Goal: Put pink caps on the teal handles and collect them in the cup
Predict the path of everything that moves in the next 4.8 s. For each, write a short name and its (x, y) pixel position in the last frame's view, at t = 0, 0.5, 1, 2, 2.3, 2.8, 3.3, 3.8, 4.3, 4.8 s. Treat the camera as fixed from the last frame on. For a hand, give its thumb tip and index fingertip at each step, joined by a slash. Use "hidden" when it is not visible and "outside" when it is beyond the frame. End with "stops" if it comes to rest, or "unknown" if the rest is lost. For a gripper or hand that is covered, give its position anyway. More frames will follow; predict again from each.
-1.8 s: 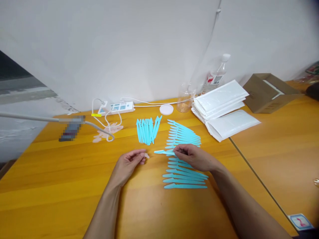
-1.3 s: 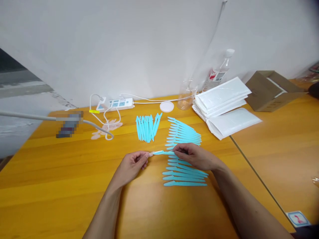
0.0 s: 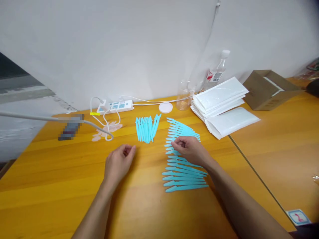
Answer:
teal handle: (157, 125) (158, 120) (156, 125) (162, 154) (163, 154) (191, 197) (186, 194) stops
teal handle: hidden hidden hidden (157, 126) (157, 126) (157, 126) (157, 126) (156, 122) (160, 126) (161, 154)
translucent pink cap: hidden hidden hidden (147, 151) (153, 153) (174, 200) (171, 200) stops
left hand: (138, 149)/(135, 154) (114, 131)/(114, 128) (114, 133)/(113, 130) (142, 149)/(140, 148) (151, 153)/(149, 150) (172, 203)/(173, 205) (150, 181)/(151, 180) (117, 131)/(118, 129) (123, 135)/(122, 135) (137, 153)/(136, 151)
right hand: (171, 143)/(176, 150) (151, 129)/(154, 128) (156, 132)/(156, 134) (169, 155)/(172, 159) (170, 156)/(173, 160) (181, 144)/(186, 151) (178, 145)/(182, 151) (154, 128)/(157, 129) (163, 134)/(163, 134) (167, 156)/(162, 156)

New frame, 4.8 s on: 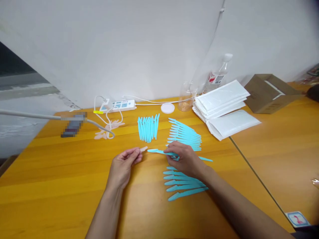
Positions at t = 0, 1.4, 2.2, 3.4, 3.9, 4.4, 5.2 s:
teal handle: (163, 153) (199, 196) hidden (182, 180) stops
teal handle: hidden hidden (156, 126) (158, 125) (160, 129) (166, 143) (164, 150)
translucent pink cap: (144, 149) hidden hidden (169, 182) stops
row of capped teal handles: (185, 160) (189, 159) hidden (184, 153) stops
left hand: (140, 151)/(139, 149) (192, 207)/(197, 182) unknown
right hand: (169, 155)/(164, 155) (197, 133)/(194, 131) unknown

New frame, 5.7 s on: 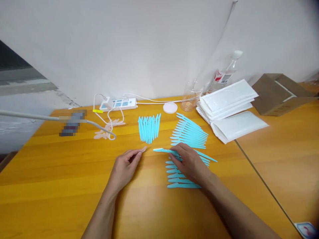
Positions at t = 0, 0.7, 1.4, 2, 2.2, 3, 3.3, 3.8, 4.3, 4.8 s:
teal handle: (167, 151) (165, 156) (194, 198) (191, 191) stops
teal handle: hidden hidden hidden hidden (160, 126) (169, 143) (168, 149) (168, 150) (169, 149) (169, 157)
translucent pink cap: (144, 150) (148, 157) (175, 199) (174, 193) stops
translucent pink cap: hidden hidden hidden hidden hidden (139, 147) (149, 147) (154, 151) (152, 150) (161, 158)
left hand: (142, 155)/(145, 153) (146, 160)/(147, 163) (175, 199)/(174, 206) (126, 139)/(125, 141) (118, 132)/(119, 129) (140, 143)/(140, 140) (146, 148)/(146, 145) (150, 151)/(150, 149) (149, 152)/(151, 155) (159, 160)/(162, 160)
right hand: (172, 155)/(170, 153) (170, 159)/(168, 157) (188, 138)/(188, 143) (160, 128)/(164, 128) (160, 124)/(162, 123) (174, 147)/(169, 143) (173, 152)/(169, 153) (173, 153)/(168, 147) (173, 153)/(170, 149) (172, 157)/(169, 154)

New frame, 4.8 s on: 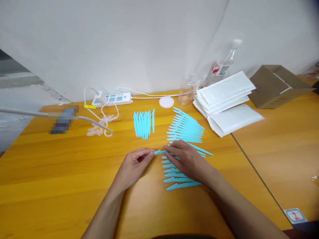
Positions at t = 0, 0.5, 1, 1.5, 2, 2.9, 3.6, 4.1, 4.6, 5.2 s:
teal handle: (163, 152) (190, 189) (190, 191) stops
teal handle: hidden hidden hidden (137, 125) (160, 142) (166, 152) (162, 147) (165, 149) (166, 152) (165, 157)
translucent pink cap: (156, 153) (175, 195) (170, 189) stops
translucent pink cap: hidden hidden hidden hidden (155, 145) (134, 149) (157, 151) (148, 150) (152, 153) (159, 157)
left hand: (154, 156)/(157, 156) (172, 197)/(176, 201) (170, 191)/(171, 186) (138, 128)/(135, 131) (157, 150)/(158, 153) (134, 148)/(135, 143) (158, 156)/(160, 152) (143, 151)/(143, 150) (149, 155)/(150, 155) (157, 159)/(158, 158)
right hand: (168, 153)/(164, 149) (188, 130)/(187, 138) (202, 122)/(194, 129) (183, 132)/(185, 141) (156, 140)/(156, 150) (170, 151)/(179, 160) (160, 152)/(162, 163) (170, 149)/(183, 156) (171, 152)/(185, 159) (168, 158)/(184, 164)

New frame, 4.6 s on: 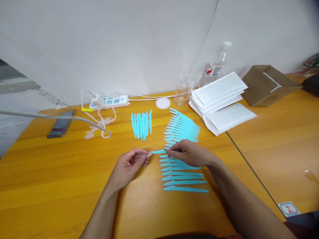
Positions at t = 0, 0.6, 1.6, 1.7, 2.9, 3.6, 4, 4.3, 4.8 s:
teal handle: (163, 152) (163, 157) (184, 194) stops
teal handle: (151, 122) (151, 122) (151, 122) (151, 122) (161, 134) (159, 149) (144, 166) (134, 175) (134, 171)
translucent pink cap: (150, 153) (157, 158) (165, 196) stops
translucent pink cap: hidden hidden hidden hidden (117, 136) (150, 151) (130, 158) (130, 158) (132, 153)
left hand: (146, 155)/(147, 156) (155, 159)/(156, 158) (155, 182)/(153, 187) (136, 158)/(134, 162) (118, 139)/(118, 138) (148, 154)/(152, 149) (129, 156)/(131, 156) (130, 153)/(133, 156) unknown
right hand: (168, 152)/(181, 157) (165, 157)/(180, 162) (181, 126)/(184, 137) (176, 131)/(179, 139) (167, 135)/(165, 134) (166, 152)/(163, 147) (166, 154)/(164, 148) (168, 147)/(169, 150) (147, 126)/(151, 127)

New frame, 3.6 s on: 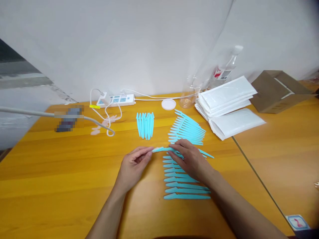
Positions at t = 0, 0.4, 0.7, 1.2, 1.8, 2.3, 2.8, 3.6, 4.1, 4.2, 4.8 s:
teal handle: (164, 149) (148, 165) (139, 173) (139, 170) stops
teal handle: hidden hidden (153, 124) (152, 125) (152, 127) (161, 136) (159, 144) (153, 148) (135, 172) stops
translucent pink cap: (154, 151) (134, 156) (134, 156) (136, 151) stops
translucent pink cap: hidden hidden hidden hidden (98, 135) (136, 136) (148, 142) (143, 143) (130, 156) (129, 158) (133, 153)
left hand: (153, 154)/(156, 149) (134, 154)/(136, 155) (135, 152)/(137, 154) unknown
right hand: (171, 153)/(167, 148) (171, 154)/(169, 149) (173, 148)/(173, 151) (152, 126)/(155, 127) (153, 124)/(154, 128) (168, 140)/(166, 143) (167, 145)/(165, 150) (162, 150)/(169, 160) (165, 145)/(167, 153) (165, 146)/(167, 153) (159, 133)/(161, 135)

